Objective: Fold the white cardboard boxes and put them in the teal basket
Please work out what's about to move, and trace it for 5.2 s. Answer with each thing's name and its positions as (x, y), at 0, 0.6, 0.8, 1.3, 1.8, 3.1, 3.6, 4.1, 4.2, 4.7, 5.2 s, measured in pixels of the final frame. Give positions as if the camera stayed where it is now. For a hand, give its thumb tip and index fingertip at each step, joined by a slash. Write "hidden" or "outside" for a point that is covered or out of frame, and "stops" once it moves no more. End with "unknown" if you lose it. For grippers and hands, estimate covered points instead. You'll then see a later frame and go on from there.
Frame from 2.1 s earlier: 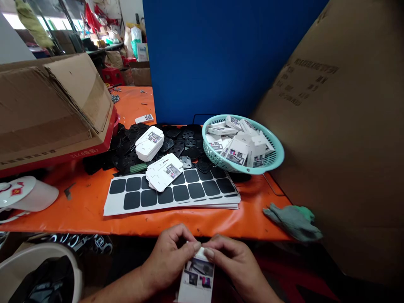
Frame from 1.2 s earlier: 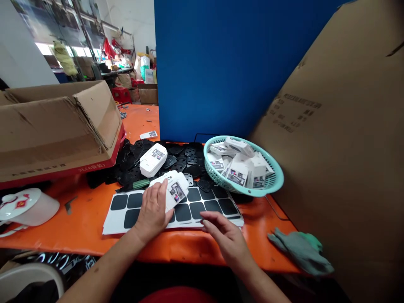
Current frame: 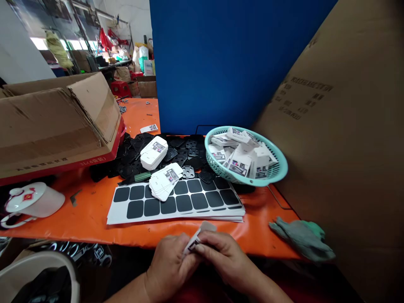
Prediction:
white printed cardboard box: (196, 241) (199, 273) (196, 277) (194, 287) (190, 290) (218, 148) stops
white printed cardboard box: (167, 181) (167, 181) (167, 181) (167, 181) (167, 181) (180, 204) (188, 221) (196, 259) (198, 269) (201, 285) (201, 290)
left hand: (198, 252)/(193, 254) (193, 252)/(191, 233) (195, 250)/(191, 258) (194, 247)/(192, 258) (187, 263)/(195, 264) (176, 214)/(175, 197) (180, 227)/(184, 212) (199, 253)/(202, 268) (202, 265)/(205, 269) (198, 259)/(200, 260) (201, 251)/(195, 256)
right hand: (195, 245)/(189, 252) (207, 255)/(207, 255) (207, 256)/(207, 253) (205, 257)/(207, 259) (204, 279)/(200, 276) (195, 205)/(195, 193) (194, 224)/(190, 225) (212, 243)/(209, 232) (211, 249)/(208, 244) (211, 261)/(208, 247) (207, 258)/(210, 261)

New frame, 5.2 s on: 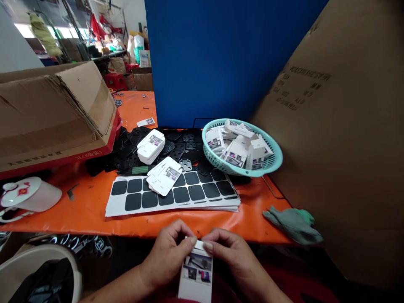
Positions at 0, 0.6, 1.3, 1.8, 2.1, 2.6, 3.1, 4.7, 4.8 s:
white printed cardboard box: (197, 272) (192, 267) (239, 146) stops
white printed cardboard box: (166, 176) (166, 176) (166, 170) (168, 171) (167, 171) (166, 172) (179, 186) (193, 251) (195, 264)
left hand: (197, 237)/(191, 242) (186, 252)/(192, 252) (168, 185)/(161, 166) (171, 185)/(164, 163) (170, 184)/(163, 165) (168, 181)/(159, 159) (174, 196)/(181, 178) (190, 246)/(193, 239) (193, 250)/(194, 252)
right hand: (203, 243)/(206, 246) (199, 260)/(194, 254) (205, 202)/(201, 200) (199, 206)/(196, 204) (193, 204)/(191, 202) (190, 198)/(188, 195) (186, 191)/(187, 182) (204, 248)/(198, 241) (206, 261)/(197, 254)

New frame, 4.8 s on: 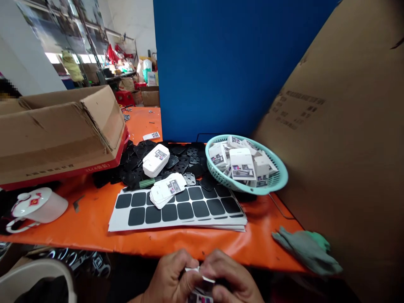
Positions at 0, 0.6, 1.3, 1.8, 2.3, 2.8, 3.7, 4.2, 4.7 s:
white printed cardboard box: (199, 289) outside (229, 202) (243, 158) (188, 149) stops
white printed cardboard box: (169, 189) (169, 189) (169, 189) (171, 185) (177, 187) (188, 218) (197, 260) (201, 278) outside
right hand: (211, 286)/(201, 278) (200, 270)/(200, 276) unknown

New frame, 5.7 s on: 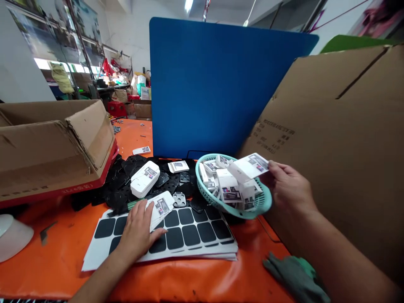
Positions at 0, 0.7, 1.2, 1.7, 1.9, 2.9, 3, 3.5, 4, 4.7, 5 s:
white printed cardboard box: (178, 167) (175, 167) (220, 148) hidden hidden hidden hidden hidden hidden hidden hidden
white printed cardboard box: (158, 209) (161, 204) (161, 205) (175, 231) (181, 253) outside outside outside outside outside outside
left hand: (161, 225)/(153, 203) (161, 214)/(158, 193) (159, 215)/(157, 195) (168, 245)/(167, 213) (174, 264)/(177, 235) outside outside outside/(190, 289) outside outside outside/(192, 262)
right hand: (270, 161)/(265, 165) (174, 165)/(177, 162) (218, 147)/(219, 147) (227, 205)/(223, 202) (191, 250)/(188, 236) (209, 289)/(205, 277) (209, 300)/(204, 285) outside outside outside (236, 281)/(233, 281)

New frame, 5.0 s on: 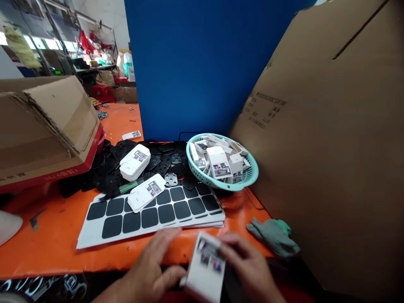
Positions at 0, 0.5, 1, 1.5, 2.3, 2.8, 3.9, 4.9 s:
white printed cardboard box: (206, 266) (246, 179) (252, 172) (247, 166) (246, 170) stops
white printed cardboard box: (146, 192) (150, 189) (150, 189) (151, 189) (152, 190) (152, 193) (162, 203) (181, 278)
left hand: (179, 267)/(181, 231) (151, 195)/(144, 180) (151, 196)/(144, 181) (152, 198)/(144, 181) (151, 199)/(148, 181) (152, 205)/(148, 183) (160, 213)/(162, 193) (174, 281)/(179, 253)
right hand: (221, 242)/(218, 243) (246, 174)/(250, 166) (242, 177)/(250, 167) (242, 175)/(246, 162) (213, 193)/(212, 191) (167, 202)/(166, 195) (166, 204)/(173, 207) (191, 264)/(187, 280)

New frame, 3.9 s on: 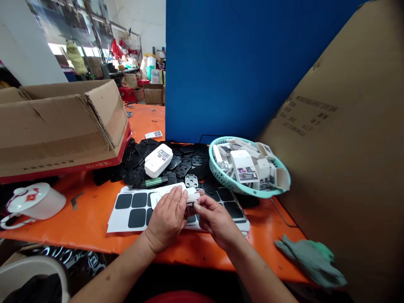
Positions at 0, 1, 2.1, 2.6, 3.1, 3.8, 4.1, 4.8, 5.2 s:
white printed cardboard box: (189, 202) (207, 279) outside (197, 300) (234, 146) hidden hidden hidden hidden
white printed cardboard box: hidden (179, 202) (179, 202) (179, 202) (178, 202) (182, 204) (186, 215) (189, 227) (195, 274)
left hand: (185, 211)/(190, 192) (199, 280)/(202, 254) (201, 256)/(195, 264) (193, 281)/(200, 273) (175, 213)/(170, 189) (172, 203)/(175, 196) (172, 210)/(179, 202) (182, 234)/(184, 215) (204, 253)/(198, 250)
right hand: (194, 203)/(199, 208) (217, 268)/(211, 283) (206, 266)/(207, 277) (206, 286)/(202, 281) (232, 148)/(235, 144) (190, 201)/(193, 191) (197, 213)/(196, 210) (193, 230)/(195, 235) (211, 251)/(207, 246)

